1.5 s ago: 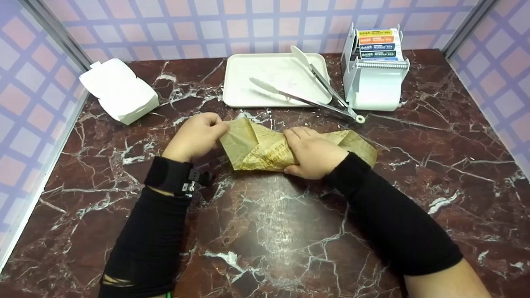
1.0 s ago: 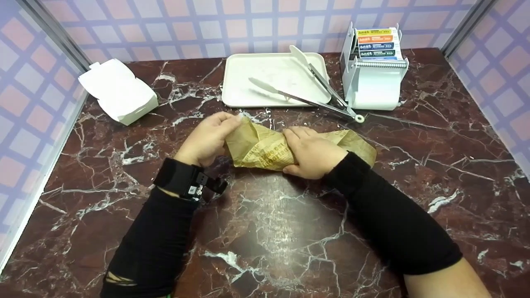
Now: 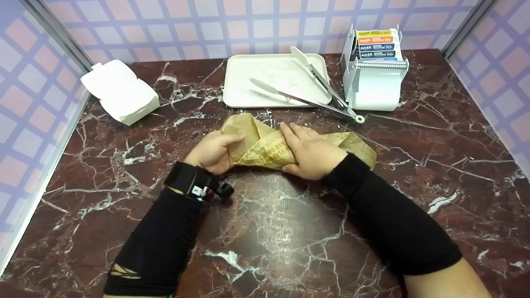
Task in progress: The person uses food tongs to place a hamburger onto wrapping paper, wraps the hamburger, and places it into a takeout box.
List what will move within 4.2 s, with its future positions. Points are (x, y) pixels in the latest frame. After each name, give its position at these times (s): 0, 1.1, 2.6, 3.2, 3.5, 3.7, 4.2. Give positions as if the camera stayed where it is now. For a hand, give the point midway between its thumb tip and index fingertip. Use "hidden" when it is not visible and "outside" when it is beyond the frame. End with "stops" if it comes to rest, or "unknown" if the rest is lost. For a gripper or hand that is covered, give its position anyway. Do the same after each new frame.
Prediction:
hamburger in yellow-brown wrapping paper: (280, 149) (277, 147) (288, 150) (295, 149) (302, 152) stops
left hand: (247, 129) (269, 119) (279, 122) (285, 130) (289, 135) stops

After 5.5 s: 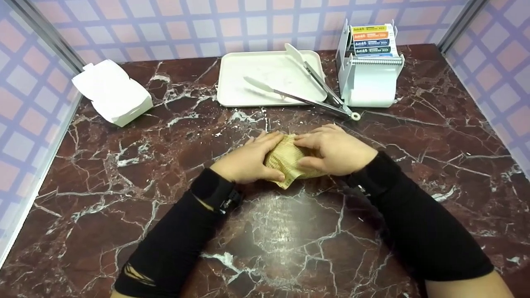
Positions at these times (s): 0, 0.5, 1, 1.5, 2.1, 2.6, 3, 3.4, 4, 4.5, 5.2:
hamburger in yellow-brown wrapping paper: (290, 158) (290, 159) (292, 159) (298, 157) (302, 156) (302, 155) (291, 148) (290, 147) (288, 144) (280, 146) (277, 146)
left hand: (281, 151) (283, 154) (284, 156) (281, 154) (278, 154) (275, 153) (268, 149) (268, 149) (271, 144) (273, 150) (283, 151)
right hand: (292, 151) (292, 153) (295, 154) (314, 146) (334, 138) (333, 131) (319, 114) (314, 108) (301, 115) (288, 130) (286, 140)

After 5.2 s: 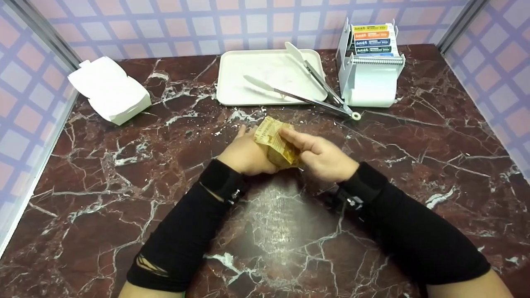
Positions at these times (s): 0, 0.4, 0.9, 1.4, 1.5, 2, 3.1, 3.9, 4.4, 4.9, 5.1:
left hand: (283, 150) (282, 151) (281, 149) (263, 138) (262, 139) (257, 143) (256, 146) (272, 146) (276, 149) stops
right hand: (287, 139) (286, 140) (281, 143) (281, 144) (281, 144) (278, 147) stops

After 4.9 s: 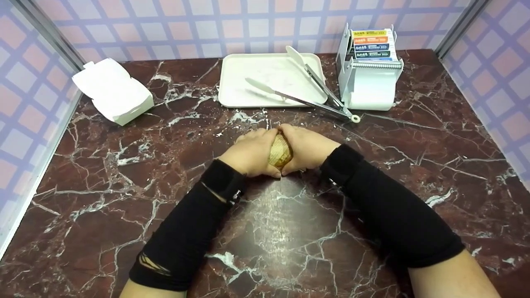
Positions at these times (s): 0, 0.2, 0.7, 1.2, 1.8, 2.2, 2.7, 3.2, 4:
right hand: (276, 150) (276, 149) (278, 152) (294, 133) (367, 86) (388, 85) (383, 86) (384, 92) (381, 96)

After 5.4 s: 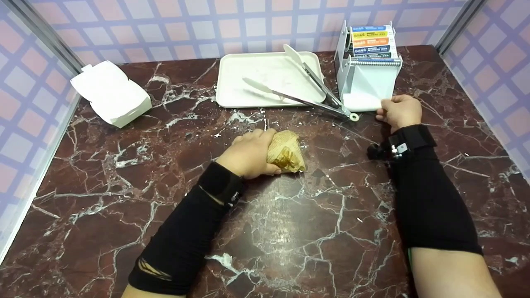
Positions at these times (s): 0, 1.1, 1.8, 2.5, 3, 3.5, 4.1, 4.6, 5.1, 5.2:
blue sticker label: (373, 60) (373, 60) (373, 60) (370, 61) (368, 62) (369, 59) (375, 54) (387, 48) (375, 54) (357, 70)
right hand: (378, 98) (380, 102) (383, 99) (366, 61) (367, 61) (368, 59) (377, 54) (385, 51) (368, 59) (351, 69)

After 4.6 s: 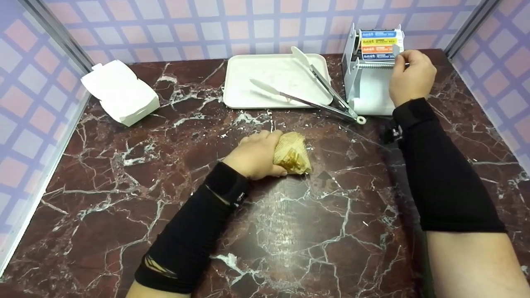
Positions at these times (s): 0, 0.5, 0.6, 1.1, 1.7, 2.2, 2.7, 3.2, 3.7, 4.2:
hamburger in yellow-brown wrapping paper: (291, 154) (291, 153) (291, 154) (289, 154) (285, 154) (277, 152) (266, 151) (262, 156) hidden hidden
blue sticker label: (396, 51) (384, 57) (366, 73) (299, 120) (303, 121) (286, 122) (261, 131) (251, 136) (251, 142) (251, 147)
left hand: (282, 149) (282, 150) (283, 150) (283, 149) (283, 170) (285, 176) (286, 179) (282, 185) stops
right hand: (394, 54) (377, 62) (360, 72) (297, 123) (299, 124) (283, 124) (266, 129) (255, 135) (257, 142) (255, 146)

